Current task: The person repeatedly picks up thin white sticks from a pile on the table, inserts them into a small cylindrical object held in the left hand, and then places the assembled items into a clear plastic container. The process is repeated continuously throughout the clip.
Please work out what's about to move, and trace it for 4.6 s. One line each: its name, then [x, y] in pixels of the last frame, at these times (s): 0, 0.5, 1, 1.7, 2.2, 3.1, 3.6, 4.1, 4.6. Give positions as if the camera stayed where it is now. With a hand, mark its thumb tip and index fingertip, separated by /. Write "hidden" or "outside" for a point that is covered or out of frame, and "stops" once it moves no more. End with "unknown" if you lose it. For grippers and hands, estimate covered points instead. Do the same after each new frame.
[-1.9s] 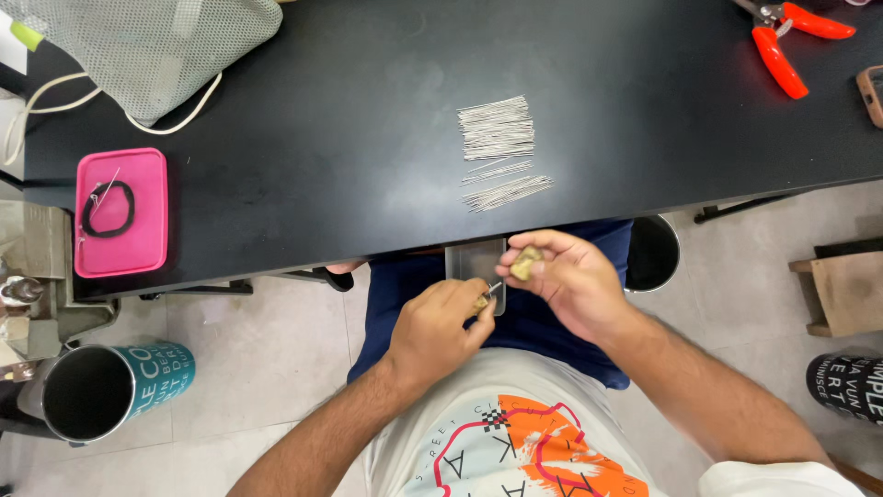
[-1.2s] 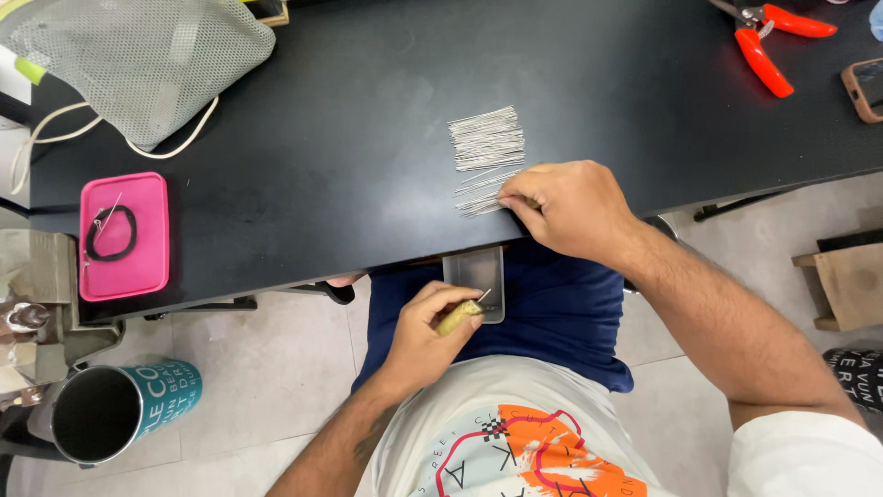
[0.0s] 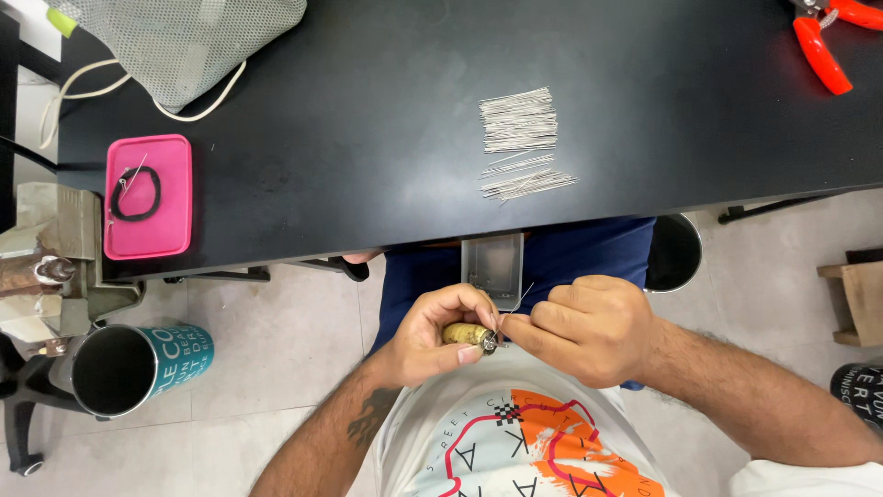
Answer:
yellowish cylindrical tool with metal pin: [469, 335] [466, 325] [467, 316] [486, 324] [496, 315] hidden hidden [495, 305] [481, 312]
short yellowish cylindrical twisting handle: hidden hidden [543, 310] [528, 329] [520, 317] [525, 303] [517, 297] [512, 300] [558, 274]
left hand: [478, 353]/[490, 326] [481, 340]/[490, 313] [490, 325]/[492, 303] [496, 332]/[501, 305] [480, 304]/[503, 298] [488, 302]/[513, 288] [487, 296]/[507, 287] [485, 296]/[515, 272] [507, 305]/[502, 289]
right hand: [516, 316]/[511, 328] [521, 314]/[519, 311] [540, 329]/[548, 306] [520, 352]/[534, 321] [503, 357]/[508, 290] [530, 282]/[544, 330] [525, 280]/[541, 320] [519, 288]/[525, 318] [558, 279]/[533, 258]

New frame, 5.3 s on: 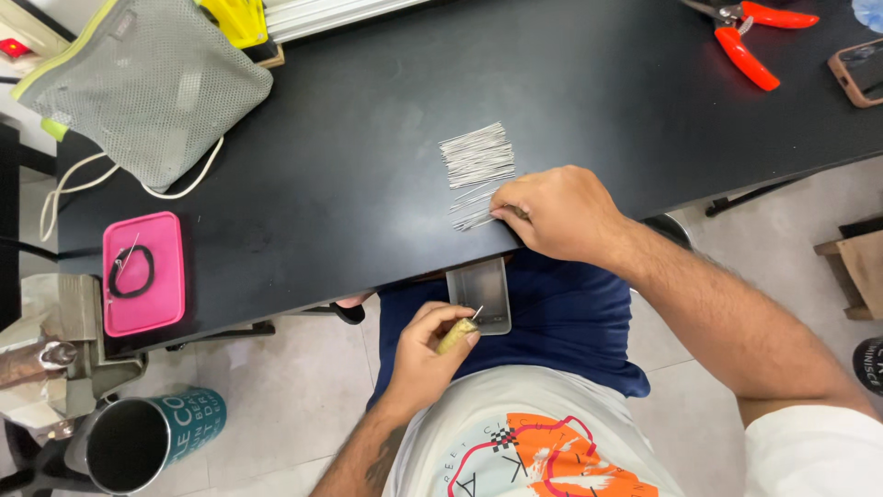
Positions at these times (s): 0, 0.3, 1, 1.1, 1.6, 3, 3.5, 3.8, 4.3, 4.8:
yellowish cylindrical tool with metal pin: [457, 334] [458, 339] [441, 366] [443, 375] [449, 374] [471, 347] hidden hidden hidden hidden
short yellowish cylindrical twisting handle: [521, 213] [522, 209] hidden hidden hidden [514, 342] [494, 333] [488, 325] [489, 316] [490, 316]
thin white wire stick: hidden hidden [477, 353] [477, 355] [479, 364] [483, 322] hidden hidden hidden hidden
left hand: [474, 335]/[472, 313] [460, 344]/[460, 312] [447, 370]/[452, 348] [446, 384]/[458, 362] [467, 389]/[476, 366] [474, 357]/[477, 349] [447, 327]/[473, 297] [453, 325]/[470, 316] [459, 320]/[474, 303] [454, 317]/[471, 302]
right hand: [500, 214]/[505, 213] [502, 205]/[496, 210] [490, 327]/[489, 336] [495, 343]/[493, 360] [483, 361]/[489, 358] [505, 303]/[545, 363] [499, 326]/[504, 312] [488, 367]/[479, 304] [486, 352]/[485, 300] [486, 346]/[488, 301]

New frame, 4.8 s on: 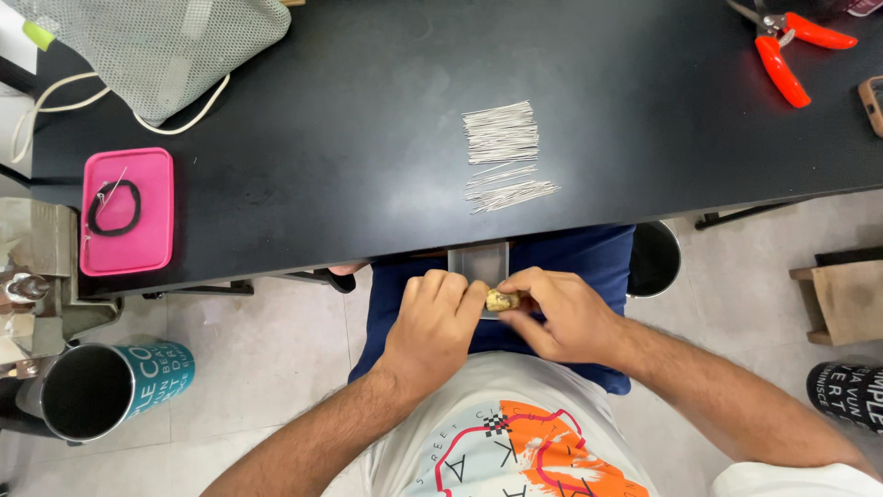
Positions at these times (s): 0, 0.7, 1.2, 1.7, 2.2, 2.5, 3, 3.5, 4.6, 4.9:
yellowish cylindrical tool with metal pin: hidden [483, 302] [465, 302] [455, 324] [461, 354] [459, 345] [456, 324] [466, 327] hidden hidden
short yellowish cylindrical twisting handle: [502, 300] [555, 262] [548, 196] [564, 253] [551, 292] [544, 315] [527, 315] [512, 323] [516, 320] [504, 301]
thin white wire stick: hidden hidden hidden hidden hidden [499, 329] [489, 308] hidden hidden [492, 326]
left hand: [468, 295]/[486, 283] [489, 300]/[488, 285] [475, 302]/[479, 283] [458, 318]/[461, 293] [482, 372]/[492, 342] [480, 364]/[491, 341] [480, 331]/[480, 309] [486, 333]/[490, 313] [484, 316]/[514, 289] [475, 299]/[487, 288]
right hand: [494, 330]/[502, 284] [556, 264]/[532, 241] [524, 197]/[527, 190] [522, 247]/[519, 248] [512, 329]/[517, 338] [512, 335]/[505, 333] [523, 336]/[528, 311] [533, 320]/[524, 321] [517, 296]/[524, 337] [512, 309]/[512, 292]

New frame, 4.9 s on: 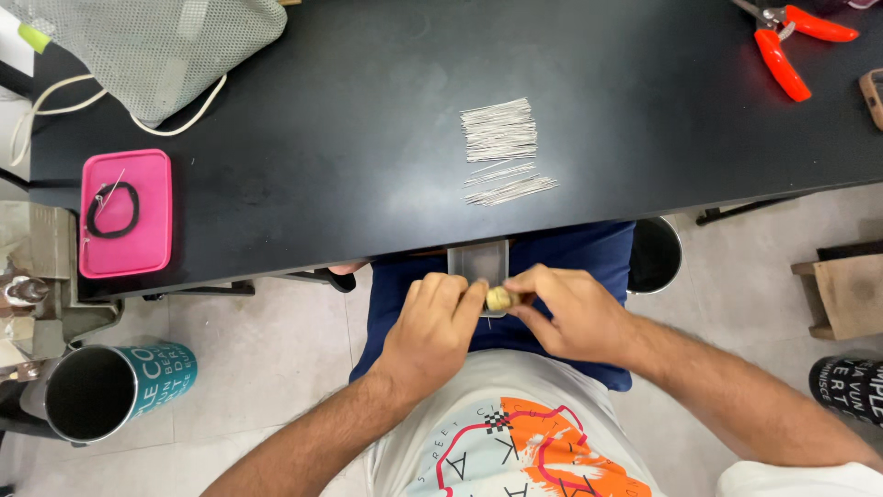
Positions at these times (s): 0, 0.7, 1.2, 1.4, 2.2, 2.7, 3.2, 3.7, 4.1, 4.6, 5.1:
yellowish cylindrical tool with metal pin: hidden hidden hidden [478, 315] [464, 301] [454, 318] [455, 351] [445, 324] [451, 320] [464, 330] [482, 324]
short yellowish cylindrical twisting handle: [501, 298] [507, 303] [504, 304] [513, 291] [544, 194] [560, 199] [560, 233] [559, 271] [529, 307] [502, 334] [516, 325]
thin white wire stick: hidden hidden hidden hidden [492, 200] [493, 257] [494, 336] [484, 298] [485, 304] [488, 300] [491, 297]
left hand: [472, 296]/[484, 286] [467, 303]/[501, 277] [473, 302]/[501, 269] [494, 315]/[485, 272] [476, 301]/[478, 280] [459, 310]/[460, 290] [466, 369]/[484, 336] [464, 339]/[469, 314] [475, 326]/[475, 306] [488, 340]/[489, 315] [482, 324]/[504, 318]
right hand: [510, 306]/[509, 289] [508, 280]/[521, 324] [504, 278]/[517, 326] [508, 292]/[507, 284] [521, 193]/[522, 190] [526, 195]/[522, 192] [510, 315]/[498, 323] [554, 289]/[522, 261] [526, 324]/[530, 300] [521, 344]/[514, 348] [516, 279]/[548, 352]

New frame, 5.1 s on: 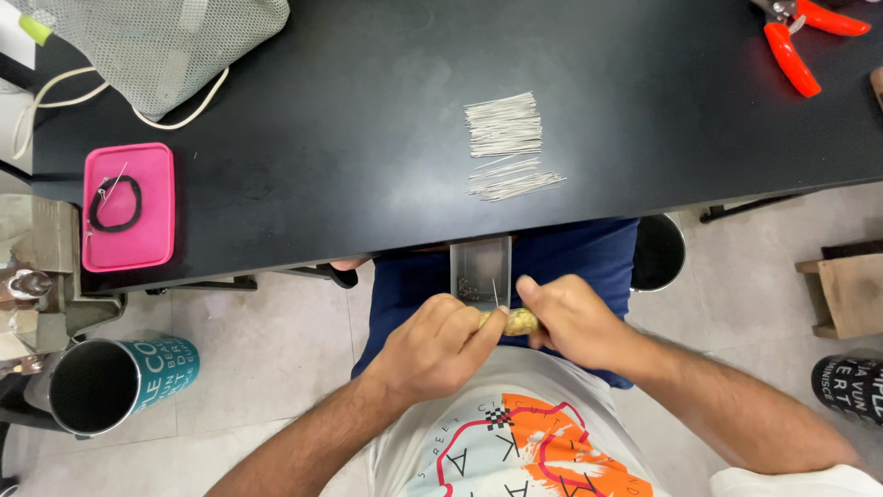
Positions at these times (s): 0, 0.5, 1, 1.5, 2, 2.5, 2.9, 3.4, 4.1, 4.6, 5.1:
yellowish cylindrical tool with metal pin: [487, 320] hidden hidden hidden [476, 308] [472, 291] [463, 304] [463, 316] [460, 341] [463, 348] [454, 322]
short yellowish cylindrical twisting handle: [520, 322] [511, 311] [506, 302] [507, 299] [506, 293] [572, 237] [550, 193] [549, 191] hidden hidden [533, 300]
thin white wire stick: hidden hidden hidden hidden hidden hidden hidden hidden [501, 328] [503, 340] [489, 301]
left hand: [487, 320]/[509, 314] [478, 310]/[501, 300] [472, 300]/[497, 292] [471, 300]/[495, 289] [485, 302]/[487, 262] [481, 288]/[481, 272] [479, 304]/[481, 281] [476, 316]/[475, 288] [467, 347]/[474, 321] [477, 367]/[490, 339] [477, 331]/[477, 307]
right hand: [521, 276]/[552, 349] [514, 288]/[541, 339] [515, 282]/[525, 323] [507, 288]/[521, 313] [501, 297]/[507, 297] [558, 242]/[538, 224] [531, 190]/[531, 186] [528, 190]/[526, 185] [516, 301]/[513, 306] [515, 319]/[509, 324] [527, 314]/[519, 293]

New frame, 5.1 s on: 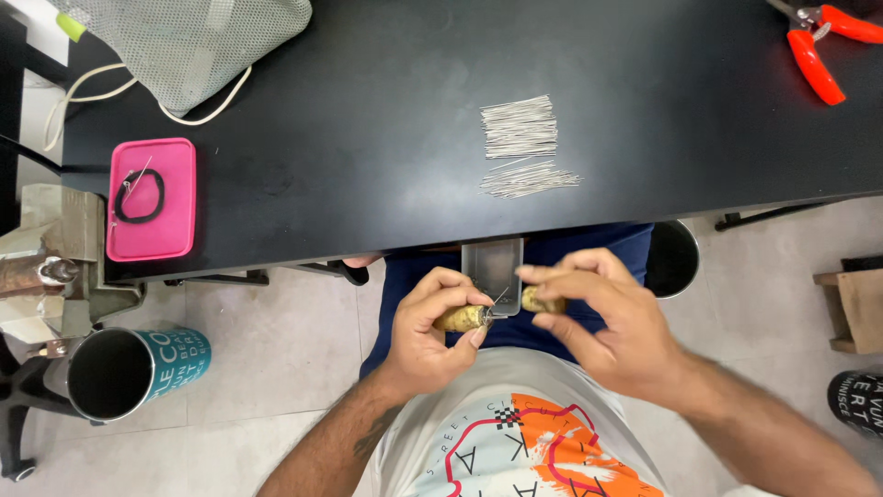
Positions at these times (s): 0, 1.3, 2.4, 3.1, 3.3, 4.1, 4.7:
yellowish cylindrical tool with metal pin: [462, 318] hidden hidden [491, 308] [489, 308] [481, 285] [479, 304]
short yellowish cylindrical twisting handle: [542, 298] [519, 319] [516, 300] [515, 300] [533, 279] [561, 191] [583, 223]
left hand: [485, 327]/[485, 304] [487, 308]/[504, 303] [487, 290]/[500, 282] [490, 305]/[512, 263] [510, 310]/[494, 276] [488, 291]/[486, 274] [487, 312]/[489, 283]
right hand: [536, 312]/[528, 290] [506, 359]/[510, 290] [522, 300]/[527, 284] [520, 288]/[522, 315] [532, 283]/[525, 268] [545, 185]/[544, 185] [546, 217]/[543, 214]

